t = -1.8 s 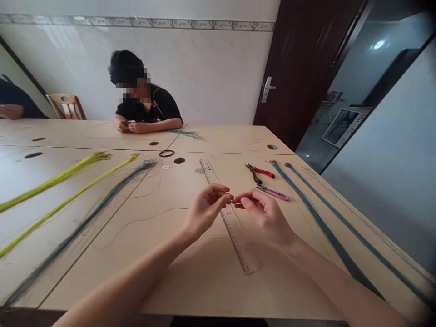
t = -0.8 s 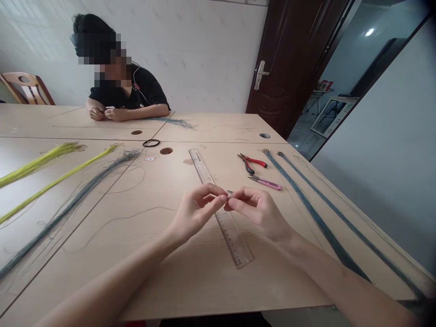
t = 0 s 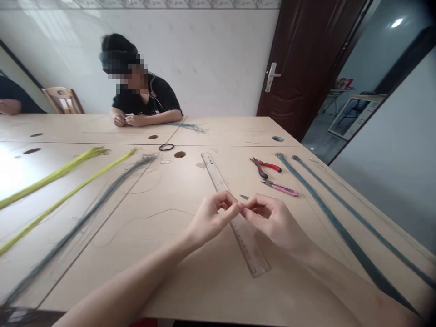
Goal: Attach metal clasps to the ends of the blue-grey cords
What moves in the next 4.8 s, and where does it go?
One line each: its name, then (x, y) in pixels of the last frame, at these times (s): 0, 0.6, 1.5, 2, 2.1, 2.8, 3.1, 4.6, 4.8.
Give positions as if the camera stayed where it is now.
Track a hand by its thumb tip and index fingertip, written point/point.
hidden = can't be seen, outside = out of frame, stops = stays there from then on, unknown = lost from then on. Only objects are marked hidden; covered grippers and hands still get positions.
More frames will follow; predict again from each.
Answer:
right hand: (242, 210)/(242, 216) (244, 212)/(245, 218) (246, 206)/(244, 212) (243, 212)/(243, 218) (243, 213)/(243, 218) (242, 210)/(242, 217) (243, 215)/(243, 220) (252, 207)/(252, 216) (251, 208)/(252, 214)

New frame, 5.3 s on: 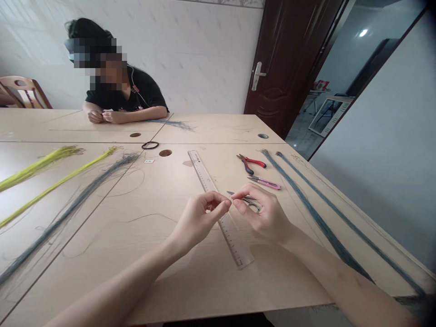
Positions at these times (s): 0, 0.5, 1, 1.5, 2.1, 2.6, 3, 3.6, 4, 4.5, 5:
single thin blue-grey cord: (231, 201) (231, 204) (191, 172) (198, 177) (202, 181) (203, 180) (203, 182) (205, 181) (206, 182) stops
left hand: (232, 201)/(231, 210) (232, 205)/(231, 216) (193, 171)/(194, 178) (200, 175)/(201, 182) (204, 178)/(204, 187) (204, 178)/(205, 187) (206, 180)/(204, 190) (208, 178)/(205, 190) (208, 180)/(206, 190) stops
right hand: (236, 202)/(234, 205) (235, 204)/(236, 212) (239, 195)/(243, 198) (303, 212)/(316, 212) (291, 192)/(299, 194) (286, 179)/(292, 181) (269, 160)/(274, 160) (262, 151)/(265, 149) (263, 149)/(266, 147) (260, 147)/(263, 144) (283, 177)/(292, 177)

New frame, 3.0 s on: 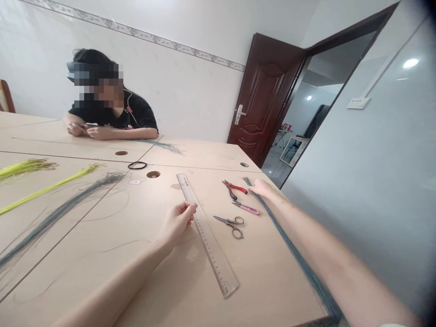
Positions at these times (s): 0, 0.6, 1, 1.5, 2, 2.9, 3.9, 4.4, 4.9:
clear plastic ruler: (206, 233) (206, 233) (206, 233) (206, 233) (206, 233) (206, 233) (203, 268) (252, 237) (331, 188)
single thin blue-grey cord: (195, 206) (197, 206) (197, 206) (198, 207) (199, 207) (202, 210) (153, 183) (179, 193) (188, 200)
left hand: (198, 204)/(195, 214) (199, 203)/(196, 215) (200, 204)/(197, 214) (200, 205)/(197, 215) (201, 207)/(197, 216) (204, 211)/(199, 219) (158, 183)/(160, 184) (181, 192)/(183, 196) (188, 200)/(189, 207)
right hand: (250, 187)/(254, 187) (244, 179)/(247, 177) (245, 177)/(248, 175) (243, 175)/(245, 173) (262, 203)/(269, 204) (297, 254)/(307, 258) outside unknown

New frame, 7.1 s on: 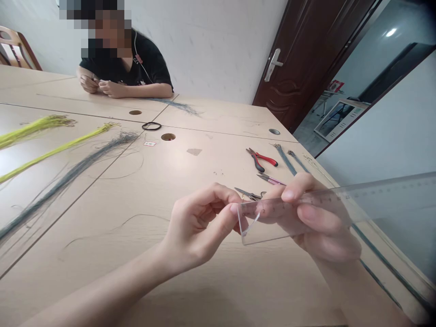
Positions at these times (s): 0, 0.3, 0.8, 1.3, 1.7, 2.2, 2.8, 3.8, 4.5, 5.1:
clear plastic ruler: (344, 205) (343, 206) (344, 204) (346, 203) (255, 179) (234, 209) (237, 206) stops
single thin blue-grey cord: (236, 205) (237, 207) (238, 207) (237, 207) (214, 171) (223, 181) (244, 201) (251, 209) (252, 216) (254, 222)
left hand: (239, 206)/(245, 218) (240, 208)/(243, 218) (241, 208)/(245, 218) (238, 207)/(241, 217) (213, 172)/(214, 184) (224, 184)/(223, 195) (243, 202)/(243, 212) (246, 208)/(247, 221) (241, 217)/(249, 226) (244, 220)/(251, 228)
right hand: (299, 204)/(297, 203) (298, 204)/(296, 204) (299, 202)/(298, 204) (301, 200)/(296, 202) (244, 196)/(250, 208) (238, 192)/(245, 206) (248, 198)/(247, 208) (255, 216)/(258, 216) (253, 215)/(262, 228) (256, 223)/(260, 228)

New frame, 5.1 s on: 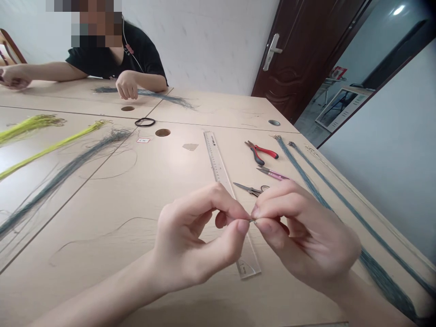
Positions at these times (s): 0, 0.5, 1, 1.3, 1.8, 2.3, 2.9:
single thin blue-grey cord: (251, 221) (253, 224) (253, 224) (253, 225) (253, 225) (252, 225) (239, 197)
left hand: (241, 219)/(248, 229) (244, 222)/(251, 230) (243, 224)/(249, 236) (244, 226)/(249, 235) (244, 224)/(246, 234) (241, 226)/(244, 237) (233, 196)/(229, 210)
right hand: (254, 222)/(257, 228) (257, 224)/(260, 230) (258, 225)/(262, 232) (257, 224)/(262, 230) (259, 223)/(262, 230) (262, 220)/(262, 229) (251, 204)/(245, 202)

